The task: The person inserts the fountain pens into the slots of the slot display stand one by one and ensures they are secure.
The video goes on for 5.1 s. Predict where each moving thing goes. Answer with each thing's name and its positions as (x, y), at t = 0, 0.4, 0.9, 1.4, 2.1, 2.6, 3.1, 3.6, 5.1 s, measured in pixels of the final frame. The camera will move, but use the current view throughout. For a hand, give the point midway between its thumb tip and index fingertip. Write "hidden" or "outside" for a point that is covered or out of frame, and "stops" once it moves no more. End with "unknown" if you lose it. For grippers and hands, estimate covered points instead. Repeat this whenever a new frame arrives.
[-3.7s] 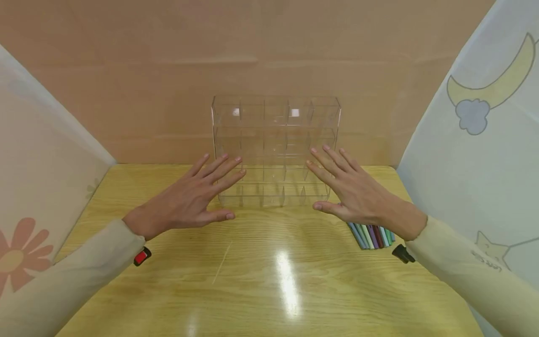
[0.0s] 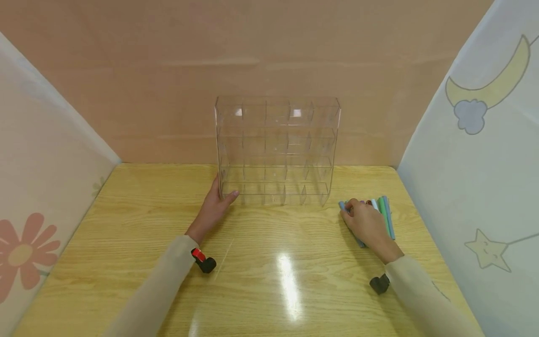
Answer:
blue fountain pen: (352, 227) (351, 226) (349, 226) (349, 221) (346, 211) (335, 202) (315, 193) (291, 186) (244, 191)
right hand: (350, 212) (351, 209) (350, 212) (350, 206) (358, 204) (350, 199) (328, 192) (303, 185) (258, 192)

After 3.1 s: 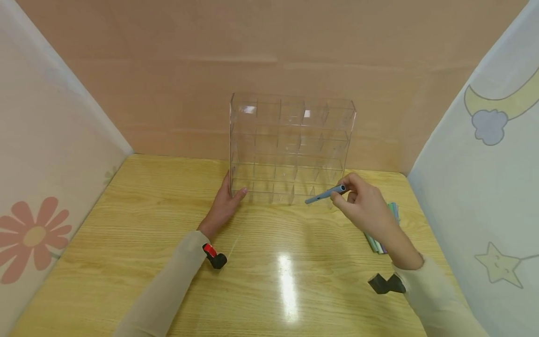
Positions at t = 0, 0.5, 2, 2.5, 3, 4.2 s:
blue fountain pen: (326, 195) (301, 187) (253, 189) stops
right hand: (339, 195) (313, 186) (267, 191) (268, 189) (269, 191) (297, 190)

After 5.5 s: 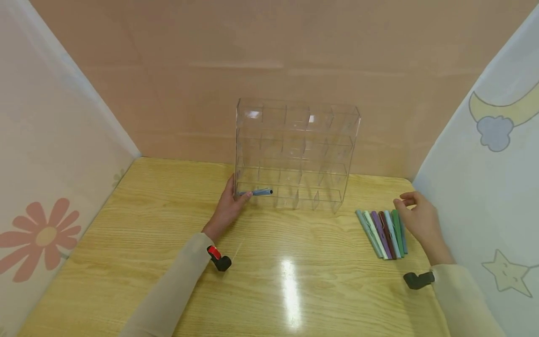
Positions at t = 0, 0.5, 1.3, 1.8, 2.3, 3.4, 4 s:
blue fountain pen: (403, 232) (403, 232) (403, 231) (405, 231) (409, 231) (421, 223) (426, 215)
right hand: (406, 199) (409, 211) (413, 215) (413, 218) (416, 219) (431, 214) (437, 199)

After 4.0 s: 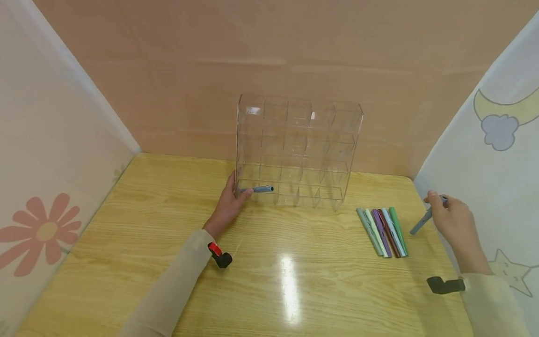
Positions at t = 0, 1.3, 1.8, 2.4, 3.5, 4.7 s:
blue fountain pen: (428, 214) (412, 191) (401, 187) (394, 185) (364, 181) (334, 185)
right hand: (439, 199) (431, 193) (421, 189) (413, 186) (380, 183) (348, 185)

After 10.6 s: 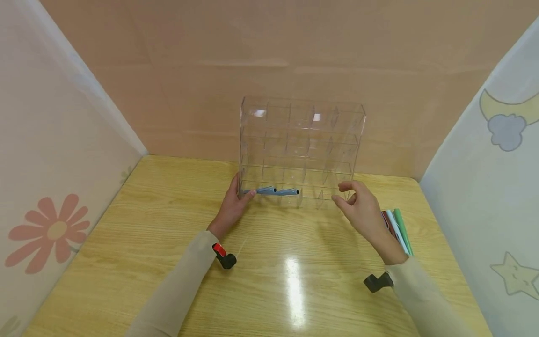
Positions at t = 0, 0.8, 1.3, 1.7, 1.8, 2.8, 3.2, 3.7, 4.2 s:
bright green fountain pen: (404, 231) (404, 231) (404, 231) (404, 231) (404, 231) (405, 233) (407, 233) (415, 235) (419, 233)
right hand: (342, 193) (400, 200) (419, 208) (415, 210) (414, 211) (411, 217) (412, 218) (422, 217) (430, 216)

